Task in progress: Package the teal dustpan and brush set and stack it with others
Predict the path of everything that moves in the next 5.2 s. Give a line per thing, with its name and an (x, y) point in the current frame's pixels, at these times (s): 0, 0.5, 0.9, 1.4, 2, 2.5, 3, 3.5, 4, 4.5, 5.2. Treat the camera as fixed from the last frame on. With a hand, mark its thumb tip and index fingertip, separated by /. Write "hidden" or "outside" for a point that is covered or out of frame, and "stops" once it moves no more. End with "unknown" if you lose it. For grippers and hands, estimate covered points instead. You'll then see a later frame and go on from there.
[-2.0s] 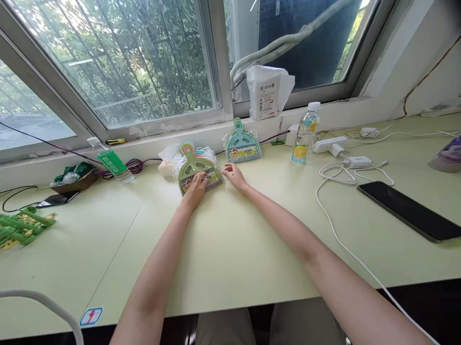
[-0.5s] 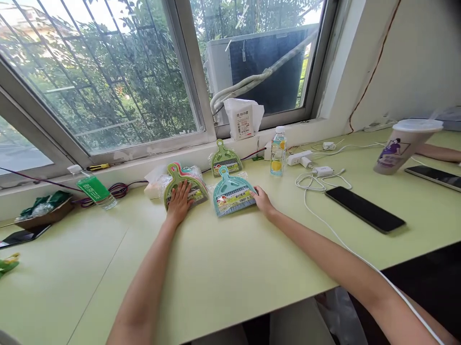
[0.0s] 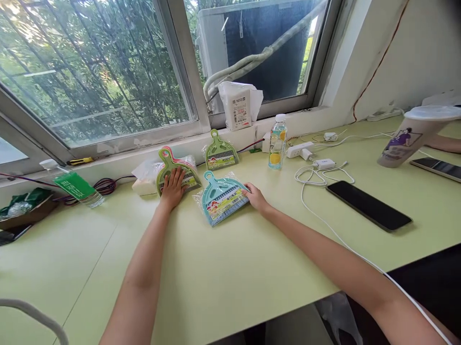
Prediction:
teal dustpan: (223, 197) (222, 199) (226, 189) (219, 196) (209, 184) (227, 189) (219, 195) (222, 204) (246, 179) (223, 191) (247, 211)
teal hand brush: (222, 195) (220, 196) (225, 186) (218, 193) (206, 183) (223, 187) (216, 193) (219, 205) (243, 177) (220, 188) (243, 212)
colorful paper label card: (226, 204) (225, 206) (231, 197) (222, 207) (214, 195) (232, 199) (230, 201) (235, 202) (256, 179) (239, 192) (375, 188)
clear plastic bag: (221, 197) (220, 197) (225, 187) (219, 193) (210, 184) (226, 187) (213, 195) (196, 211) (167, 196) (172, 203) (172, 203)
bagged green dustpan and brush set: (176, 175) (179, 175) (175, 191) (172, 245) stops
left hand: (186, 185)/(184, 171) (186, 186)/(185, 172) (188, 191)/(191, 188) (213, 203)/(206, 196) (206, 199)/(203, 192) (220, 213)/(224, 192) (195, 192)/(198, 190) (195, 194)/(193, 186) (153, 201)/(141, 197) (218, 199)/(209, 192) (231, 205)/(232, 211)
right hand: (242, 190)/(241, 190) (240, 189)/(238, 189) (248, 181)/(244, 179) (238, 199)/(232, 189) (231, 204)/(234, 209) (238, 194)/(242, 190) (234, 194)/(240, 188) (238, 196)/(239, 185) (260, 178)/(265, 173) (244, 189)/(243, 184) (289, 164)/(282, 166)

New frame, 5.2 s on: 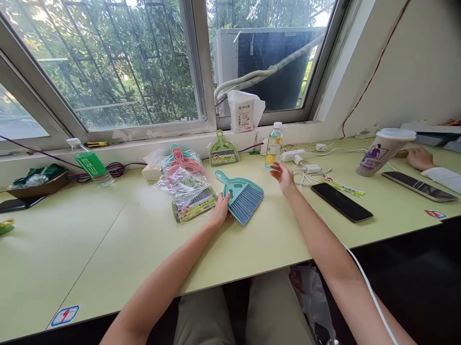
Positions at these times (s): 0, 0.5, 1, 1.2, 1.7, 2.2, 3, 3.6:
teal dustpan: (242, 196) (245, 199) (233, 198) (240, 201) (246, 203) (252, 204) (253, 199) (250, 198)
teal hand brush: (239, 196) (237, 203) (270, 179) (275, 188) (275, 191) (259, 198) (252, 197) (249, 196)
left hand: (230, 192)/(229, 198) (229, 193)/(225, 185) (216, 189)/(220, 188) (220, 193)/(222, 194) (231, 199)/(231, 197) (247, 214)/(249, 208) (227, 202)/(236, 200) (224, 203)/(233, 198)
right hand: (281, 164)/(275, 165) (233, 185)/(233, 190) (273, 161)/(265, 172) (275, 173)/(273, 178) (268, 186)/(269, 184) (251, 190)/(252, 187) (240, 198)/(237, 195) (238, 197)/(235, 194)

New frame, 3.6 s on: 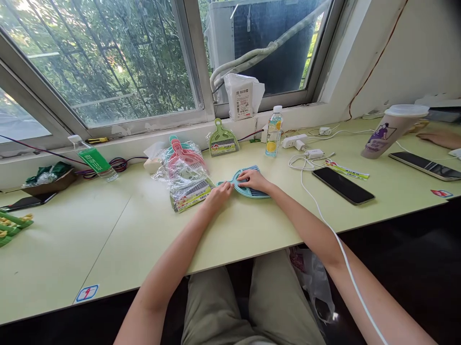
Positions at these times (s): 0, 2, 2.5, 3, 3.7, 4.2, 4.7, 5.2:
teal dustpan: (250, 185) (249, 190) (249, 189) (236, 186) (230, 181) (233, 178) (237, 180) (242, 169)
teal hand brush: (249, 183) (246, 190) (246, 188) (232, 187) (227, 180) (231, 177) (233, 177) (238, 167)
colorful paper label card: (349, 172) (349, 172) (345, 168) (235, 172) (236, 185) (243, 183) (243, 181) (249, 172)
left hand: (224, 191)/(233, 186) (232, 183)/(236, 184) (232, 181)/(238, 181) (220, 178)/(226, 177) (231, 185)/(223, 178) (237, 189)/(225, 176) (237, 190)/(228, 180) (211, 174)/(211, 163)
right hand: (239, 185)/(236, 182) (316, 153)/(326, 149) (327, 160)/(333, 161) (236, 190)/(230, 178) (243, 178)/(238, 172) (242, 182)/(242, 174) (248, 176)/(246, 173) (252, 174)/(253, 167)

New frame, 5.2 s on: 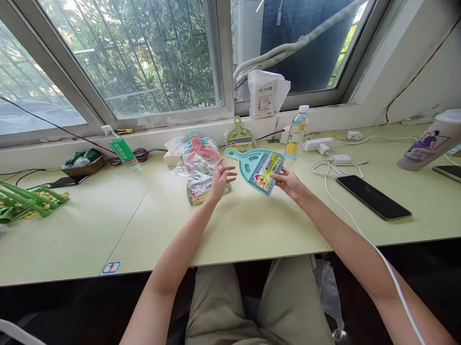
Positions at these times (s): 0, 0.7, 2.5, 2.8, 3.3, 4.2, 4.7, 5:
clear plastic bag: (198, 170) (208, 174) (218, 166) (245, 161) (249, 156) (248, 161) (253, 160) (252, 157)
left hand: (227, 171)/(228, 161) (224, 178)/(230, 178) (223, 168)/(220, 165) (241, 179)/(243, 175) (253, 182)/(257, 176) (251, 182)/(244, 168) (257, 184)/(238, 168) (258, 184)/(236, 167)

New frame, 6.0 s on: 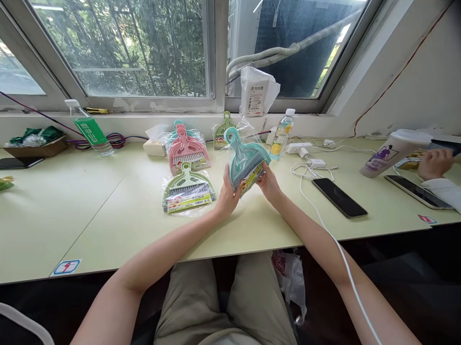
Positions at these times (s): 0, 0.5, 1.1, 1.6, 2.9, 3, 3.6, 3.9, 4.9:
left hand: (244, 184)/(229, 163) (244, 185)/(227, 163) (238, 177)/(220, 163) (242, 183)/(211, 165) (235, 185)/(243, 173) (236, 187)/(244, 175) (233, 175)/(210, 157) (245, 183)/(241, 176) (242, 182)/(237, 174)
right hand: (262, 162)/(258, 165) (261, 163)/(259, 164) (252, 175)/(255, 166) (251, 173)/(256, 167) (248, 175)/(255, 167) (249, 175)/(256, 167) (252, 172)/(257, 168) (251, 173)/(256, 169) (257, 167)/(255, 170)

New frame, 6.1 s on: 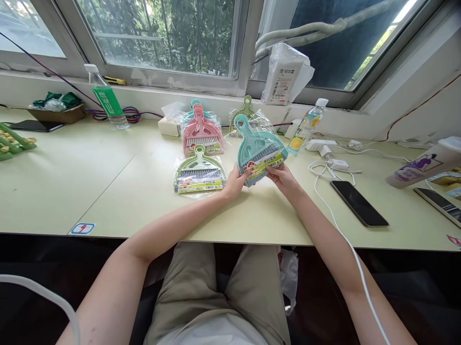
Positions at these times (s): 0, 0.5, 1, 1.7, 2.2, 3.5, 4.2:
teal dustpan: (259, 153) (260, 151) (267, 146) (265, 147) (262, 149) (255, 154) (251, 152)
teal hand brush: (258, 150) (258, 149) (265, 143) (263, 144) (260, 146) (253, 150) (249, 149)
colorful paper label card: (264, 165) (264, 162) (272, 156) (269, 157) (266, 157) (257, 164) (254, 162)
clear plastic bag: (259, 147) (259, 145) (267, 140) (265, 142) (260, 146) (251, 156) (247, 155)
left hand: (254, 169)/(249, 163) (255, 169)/(250, 161) (263, 175)/(258, 165) (258, 169)/(253, 155) (247, 155)/(252, 145) (247, 170)/(246, 161) (242, 168)/(243, 158)
right hand: (266, 167)/(267, 161) (265, 166)/(265, 160) (267, 164)/(270, 157) (265, 164)/(268, 157) (264, 164)/(266, 157) (257, 168)/(259, 161) (261, 166)/(256, 163)

